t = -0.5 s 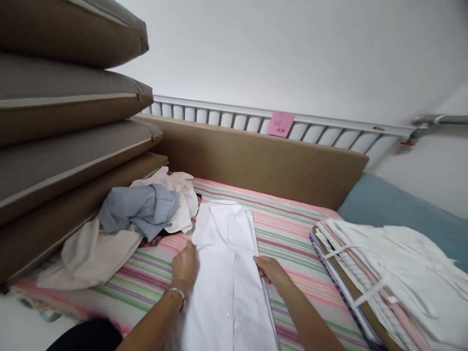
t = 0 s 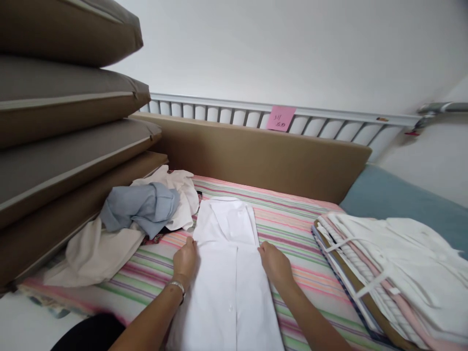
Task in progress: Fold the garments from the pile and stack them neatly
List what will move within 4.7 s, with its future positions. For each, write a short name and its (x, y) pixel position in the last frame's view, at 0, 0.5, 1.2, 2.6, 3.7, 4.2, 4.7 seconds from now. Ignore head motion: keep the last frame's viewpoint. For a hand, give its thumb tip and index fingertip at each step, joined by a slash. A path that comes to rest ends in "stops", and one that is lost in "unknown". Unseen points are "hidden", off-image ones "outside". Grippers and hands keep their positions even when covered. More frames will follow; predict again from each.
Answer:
white button-up shirt: (227, 277) (227, 277) (224, 271) (226, 276) outside (230, 274) (231, 273)
left hand: (193, 244)/(191, 246) (199, 253)/(200, 244) (225, 297)/(221, 269) (178, 338)/(190, 323) outside (214, 223)/(207, 227) (210, 237)/(208, 231)
right hand: (260, 251)/(260, 258) (254, 265)/(252, 253) (235, 304)/(236, 279) unknown

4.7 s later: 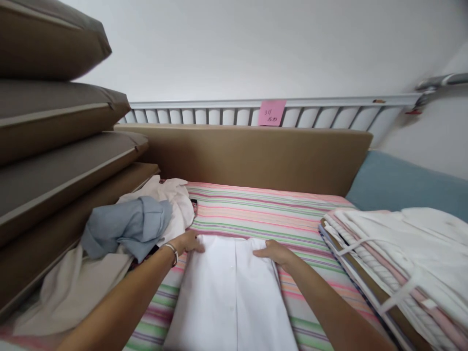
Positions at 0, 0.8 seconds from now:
white button-up shirt: (231, 292) (235, 321)
left hand: (205, 251)/(203, 245) (160, 296)/(157, 287)
right hand: (253, 252)/(256, 249) outside

